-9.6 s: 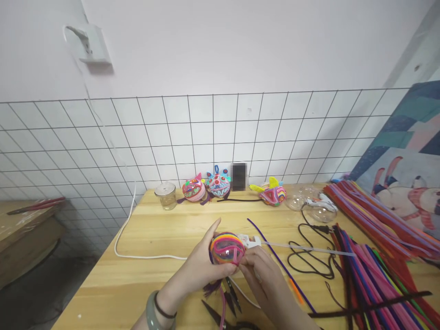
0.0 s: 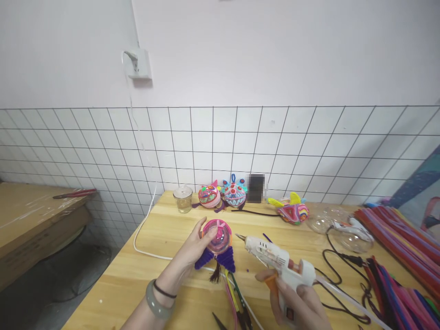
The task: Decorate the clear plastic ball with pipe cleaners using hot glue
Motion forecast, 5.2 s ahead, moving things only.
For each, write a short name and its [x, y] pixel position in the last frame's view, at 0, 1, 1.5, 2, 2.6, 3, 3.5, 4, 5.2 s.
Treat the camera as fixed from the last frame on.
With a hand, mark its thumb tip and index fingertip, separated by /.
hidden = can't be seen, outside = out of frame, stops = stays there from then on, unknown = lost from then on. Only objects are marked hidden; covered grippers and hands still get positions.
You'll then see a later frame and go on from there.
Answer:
clear plastic ball decorated with pink and purple pipe cleaners: [217, 237] [234, 252] [246, 269] [247, 270] [247, 270] [247, 270] [247, 272] [247, 270] [245, 267]
white hot glue gun: [283, 263] [265, 258] [272, 259] stops
left hand: [215, 225]/[208, 217] [234, 243]/[225, 225] [253, 263]/[238, 239] [254, 264]/[237, 239] [253, 263]/[238, 240] [251, 265]/[237, 241] [251, 266]/[239, 243] [249, 263]/[238, 241] [251, 263]/[233, 238]
right hand: [276, 272]/[260, 277] [271, 267]/[268, 267] [266, 284]/[257, 269] [266, 283]/[256, 277] [266, 284]/[256, 277] [267, 287]/[255, 278] [268, 292]/[256, 277] [266, 289]/[252, 277] [264, 286]/[251, 276]

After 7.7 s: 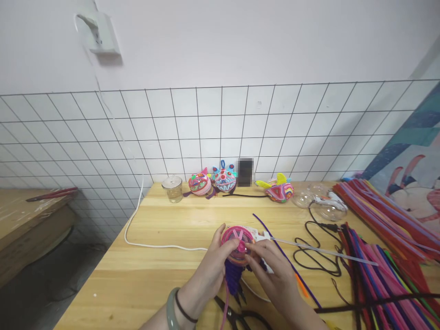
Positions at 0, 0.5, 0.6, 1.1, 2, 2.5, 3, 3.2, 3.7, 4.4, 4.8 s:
left hand: [238, 238]/[225, 225] [239, 240]/[226, 225] [238, 240]/[226, 225] [240, 240]/[226, 224] [238, 243]/[226, 224] [244, 249]/[232, 227] [244, 248]/[232, 228] [244, 247]/[232, 227] [240, 239]/[227, 223] [245, 248]/[229, 223] [245, 249]/[231, 224]
right hand: [250, 255]/[243, 246] [250, 256]/[242, 247] [249, 257]/[241, 248] [250, 257]/[242, 247] [250, 256]/[242, 246] [250, 248]/[251, 232] [248, 251]/[250, 232] [248, 250]/[250, 232] [251, 247]/[251, 232] stops

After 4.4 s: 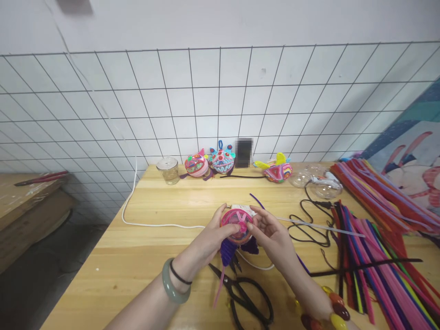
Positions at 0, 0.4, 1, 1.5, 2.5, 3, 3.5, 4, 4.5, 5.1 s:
left hand: [242, 225]/[226, 203] [242, 226]/[227, 204] [246, 231]/[227, 204] [244, 231]/[226, 204] [242, 232]/[225, 205] [243, 232]/[224, 205] [244, 233]/[224, 206] [242, 232]/[224, 205] [243, 232]/[224, 204] [239, 234]/[224, 203]

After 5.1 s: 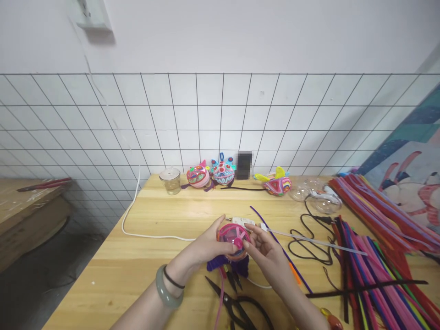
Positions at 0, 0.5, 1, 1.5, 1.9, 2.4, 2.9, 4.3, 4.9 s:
clear plastic ball decorated with pink and purple pipe cleaners: [233, 242] [232, 243] [231, 244] [231, 244] [230, 244] [230, 244] [230, 245] [228, 261] [252, 236]
left hand: [239, 248]/[224, 215] [238, 250]/[223, 215] [236, 252]/[224, 218] [236, 252]/[223, 217] [235, 253]/[223, 217] [235, 253]/[223, 217] [234, 253]/[223, 217] [229, 265]/[232, 224] [227, 218]/[208, 202]
right hand: [245, 240]/[244, 228] [244, 240]/[242, 229] [242, 243]/[239, 231] [240, 243]/[239, 231] [240, 244]/[238, 230] [239, 244]/[238, 230] [239, 244]/[237, 231] [232, 290]/[231, 233] [240, 243]/[265, 216]

